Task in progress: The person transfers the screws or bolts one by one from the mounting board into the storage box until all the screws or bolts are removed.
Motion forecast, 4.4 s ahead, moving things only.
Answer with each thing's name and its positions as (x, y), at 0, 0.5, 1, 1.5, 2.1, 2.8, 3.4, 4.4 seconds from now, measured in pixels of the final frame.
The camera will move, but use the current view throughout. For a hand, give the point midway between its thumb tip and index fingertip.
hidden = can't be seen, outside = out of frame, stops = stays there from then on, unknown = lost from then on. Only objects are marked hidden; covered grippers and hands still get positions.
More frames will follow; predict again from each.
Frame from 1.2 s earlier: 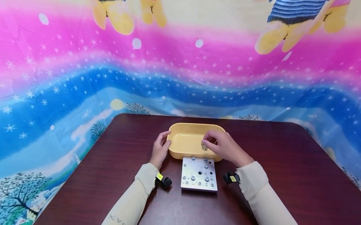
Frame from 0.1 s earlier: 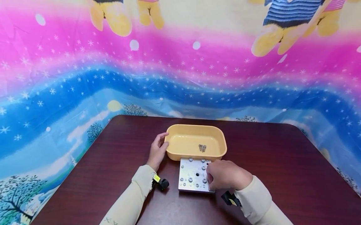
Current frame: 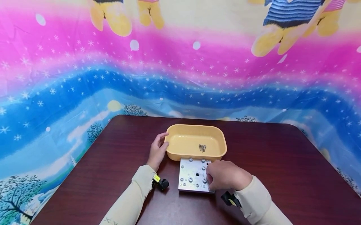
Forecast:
right hand: (215, 188) (214, 188) (214, 188) (214, 187) (215, 184) (212, 169) (210, 145) (209, 142)

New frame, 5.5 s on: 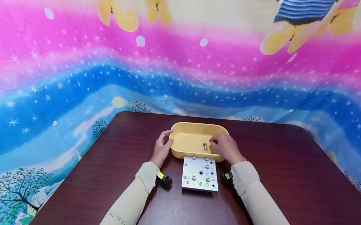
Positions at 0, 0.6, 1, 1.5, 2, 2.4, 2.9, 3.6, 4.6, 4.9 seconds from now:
right hand: (212, 143) (212, 143) (212, 142) (211, 148) (207, 168) (204, 179) (204, 186) (206, 184) stops

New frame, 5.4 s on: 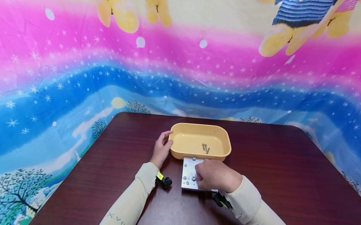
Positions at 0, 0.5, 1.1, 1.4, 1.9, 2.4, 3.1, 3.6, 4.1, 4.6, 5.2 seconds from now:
small silver screw: hidden hidden hidden hidden (196, 157) (205, 143) (206, 144) (205, 144) (205, 146) stops
right hand: (204, 182) (204, 184) (199, 180) (197, 174) (198, 157) (206, 144) (207, 142) (206, 144) (206, 145) (207, 146) (208, 143)

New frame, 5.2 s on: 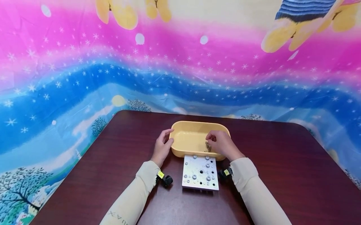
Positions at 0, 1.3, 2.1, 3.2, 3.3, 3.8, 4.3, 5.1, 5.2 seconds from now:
right hand: (209, 141) (204, 166) (190, 179) (190, 183) (191, 183) (190, 182) (189, 180) stops

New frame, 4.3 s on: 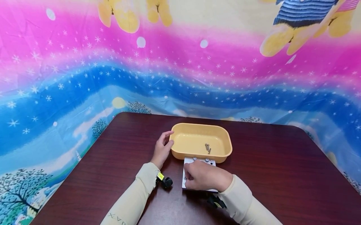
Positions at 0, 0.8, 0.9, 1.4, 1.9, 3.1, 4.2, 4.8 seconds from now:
small silver screw: hidden hidden hidden hidden hidden (198, 149) (209, 147) (207, 147)
right hand: (190, 182) (189, 181) (190, 181) (190, 182) (192, 178) (202, 148) (211, 144) (209, 146)

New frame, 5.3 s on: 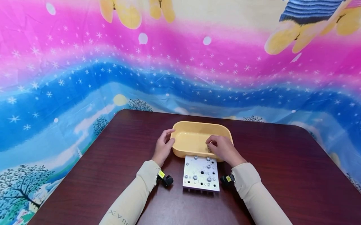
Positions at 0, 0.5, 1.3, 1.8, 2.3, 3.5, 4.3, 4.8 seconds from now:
right hand: (209, 145) (209, 145) (210, 145) (211, 142) (204, 149) (189, 177) stops

